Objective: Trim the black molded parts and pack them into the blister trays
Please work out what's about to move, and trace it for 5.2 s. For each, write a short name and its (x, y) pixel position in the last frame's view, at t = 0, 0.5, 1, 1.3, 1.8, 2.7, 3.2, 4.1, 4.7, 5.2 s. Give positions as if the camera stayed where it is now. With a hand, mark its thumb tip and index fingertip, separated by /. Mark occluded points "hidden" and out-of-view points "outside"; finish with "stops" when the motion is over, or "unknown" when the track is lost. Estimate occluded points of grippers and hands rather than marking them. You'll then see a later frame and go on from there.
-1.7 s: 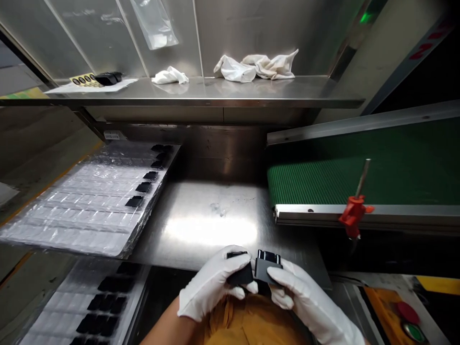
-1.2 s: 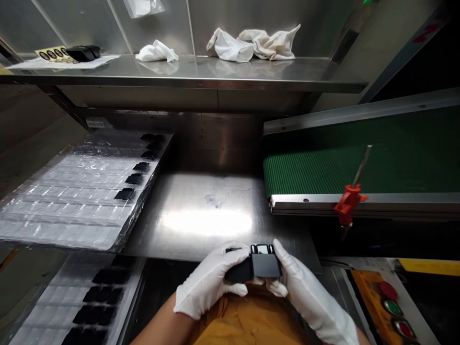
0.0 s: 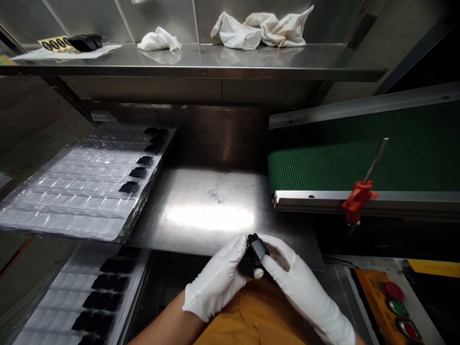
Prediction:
black molded plastic part: (247, 262) (249, 261) (250, 259) (250, 258) (247, 256) (248, 257) (247, 259) (231, 248) (235, 259) (228, 284)
black molded plastic part: (258, 249) (261, 250) (265, 251) (267, 251) (272, 253) (274, 258) (274, 263) (269, 231) stops
red air gun with metal nozzle: (359, 198) (359, 198) (359, 198) (359, 198) (359, 198) (359, 198) (359, 198) (359, 198) (356, 197) (307, 301)
left hand: (248, 237)/(259, 243) (245, 232)/(264, 249) (242, 233)/(264, 248) (246, 237)/(262, 246) (241, 237)/(262, 243) (269, 283)/(260, 235) (260, 272)/(258, 234) (235, 237)/(238, 235) (244, 250)/(242, 247) (240, 274)/(236, 270)
right hand: (260, 256)/(254, 239) (260, 257)/(260, 247) (264, 259)/(269, 246) (267, 259)/(270, 245) (275, 260)/(276, 248) (277, 262)/(277, 231) (277, 269)/(274, 240) (272, 236)/(268, 223) (328, 201)/(361, 184) (313, 299)/(296, 279)

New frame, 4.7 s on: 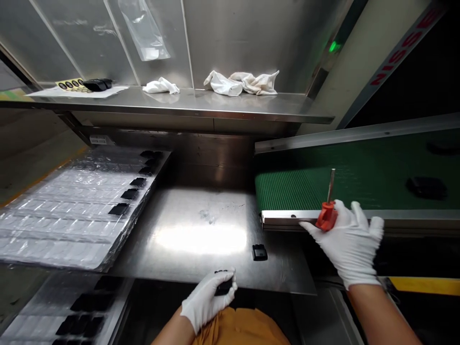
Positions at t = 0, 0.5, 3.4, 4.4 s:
black molded plastic part: (224, 284) (219, 315) (220, 301) hidden
red air gun with metal nozzle: (327, 217) (292, 325) (262, 317) (262, 316)
left hand: (233, 273)/(232, 270) (231, 303)/(227, 298) (229, 296)/(229, 300) (226, 314)/(231, 302)
right hand: (307, 220)/(331, 205) (300, 323)/(283, 302) (276, 324)/(274, 320) (275, 324)/(273, 320)

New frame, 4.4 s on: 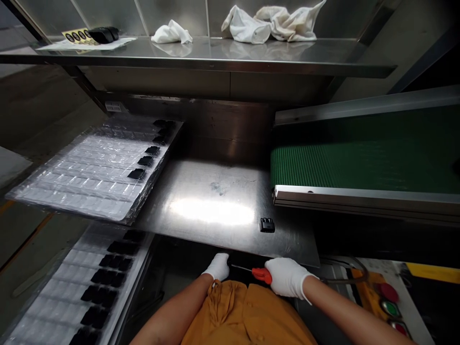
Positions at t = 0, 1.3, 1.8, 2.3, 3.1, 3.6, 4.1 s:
left hand: (229, 270)/(234, 262) (218, 248)/(221, 250) (222, 248)/(225, 251) (229, 254)/(229, 255) (224, 256)/(219, 254) unknown
right hand: (273, 283)/(272, 279) (258, 286)/(268, 282) (256, 283)/(266, 280) (271, 282)/(271, 279) (272, 285)/(271, 282) (259, 283)/(264, 281) (263, 286)/(265, 284)

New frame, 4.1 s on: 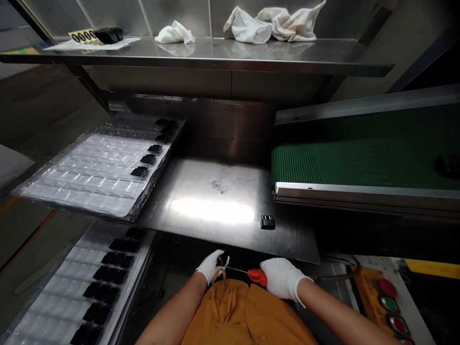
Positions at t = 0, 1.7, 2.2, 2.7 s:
black molded plastic part: (222, 260) (118, 184) (123, 182) (128, 181)
red air gun with metal nozzle: (257, 276) hidden hidden (256, 266)
left hand: (222, 248)/(224, 250) (124, 185)/(125, 174) (146, 184)/(141, 175) (277, 223)/(265, 211)

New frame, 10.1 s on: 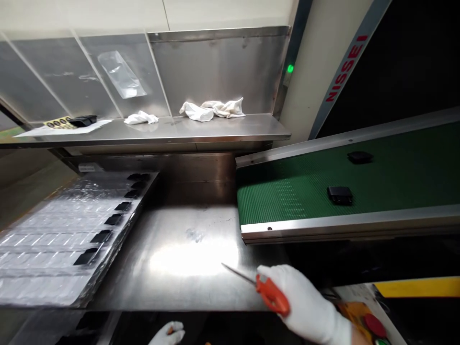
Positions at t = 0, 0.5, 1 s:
black molded plastic part: hidden (176, 323) (202, 316)
red air gun with metal nozzle: (272, 293) (292, 233) (288, 233)
right hand: (274, 295)/(261, 282) (282, 233)/(293, 228) (244, 307)/(249, 323)

